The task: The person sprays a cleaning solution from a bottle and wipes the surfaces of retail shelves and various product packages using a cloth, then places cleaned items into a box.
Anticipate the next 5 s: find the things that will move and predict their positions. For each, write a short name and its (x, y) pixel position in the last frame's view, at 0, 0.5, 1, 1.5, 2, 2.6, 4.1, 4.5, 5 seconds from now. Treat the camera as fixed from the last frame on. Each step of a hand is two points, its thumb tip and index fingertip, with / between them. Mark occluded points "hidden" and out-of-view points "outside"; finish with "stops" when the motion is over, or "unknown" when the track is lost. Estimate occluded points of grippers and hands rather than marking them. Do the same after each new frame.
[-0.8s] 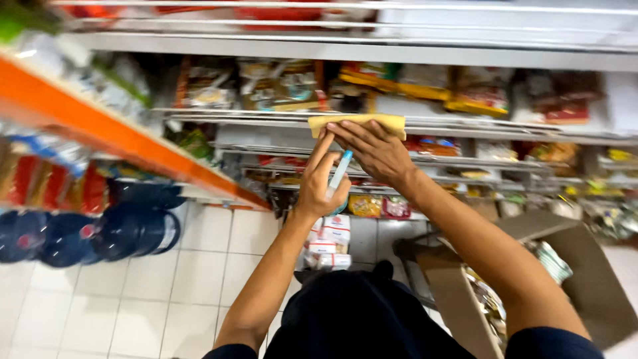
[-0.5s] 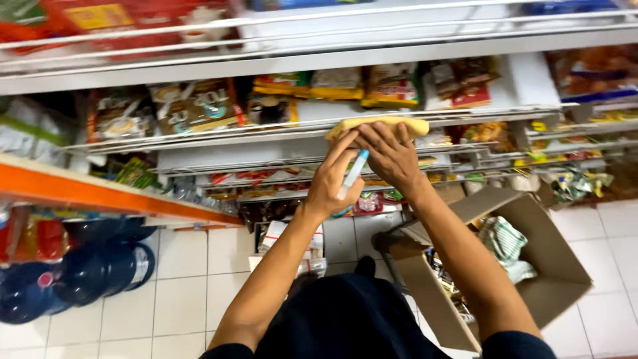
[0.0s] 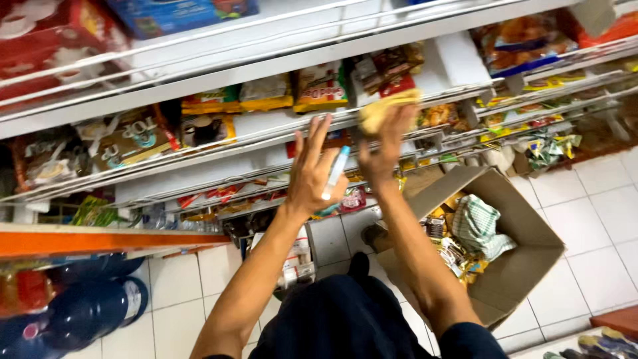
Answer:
yellow cloth: (387, 111) (457, 95) (479, 104) (463, 160) (454, 222) (455, 243) (527, 223) (498, 217) (473, 201)
blue spray bottle: (332, 185) (365, 184) (425, 171) (438, 181) (465, 265) (437, 258) (557, 258) (523, 251) (508, 197)
left hand: (339, 174)/(338, 156) (374, 170)/(373, 151) (431, 160)/(431, 140) (439, 171)/(445, 152) (464, 262)/(471, 245) (441, 252)/(455, 240) (549, 310)/(578, 269) (486, 217)/(485, 197) (468, 215)/(467, 199)
right hand: (360, 135)/(386, 111) (429, 129)/(476, 97) (465, 133)/(498, 95) (475, 172)/(479, 153) (469, 236)/(460, 225) (462, 250)/(455, 243) (533, 288)/(523, 276) (517, 269)/(518, 257) (505, 213)/(515, 206)

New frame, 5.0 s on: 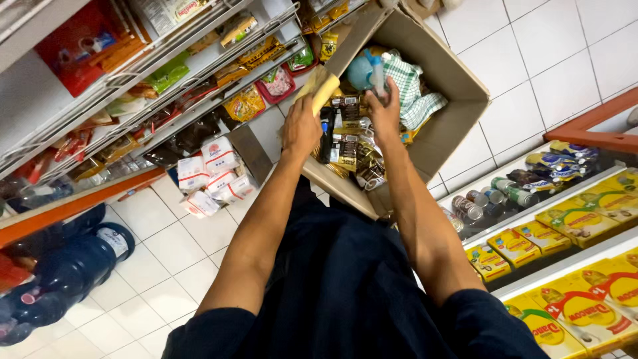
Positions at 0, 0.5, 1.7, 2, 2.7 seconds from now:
yellow cloth: (319, 94) (312, 93) (318, 100) (312, 107) (312, 107)
blue spray bottle: (368, 72) (353, 82) (361, 69) stops
brown and gold coffee sachets: (345, 138) (345, 138) (356, 132) (359, 161) (346, 190)
left hand: (317, 113)/(311, 94) (319, 118)/(325, 102) (327, 134)/(326, 120) (344, 160)/(333, 136) (341, 186)/(343, 181)
right hand: (370, 95)/(386, 79) (344, 106)/(364, 88) (363, 139)/(364, 135) (376, 149)/(359, 161) (312, 158)/(310, 151)

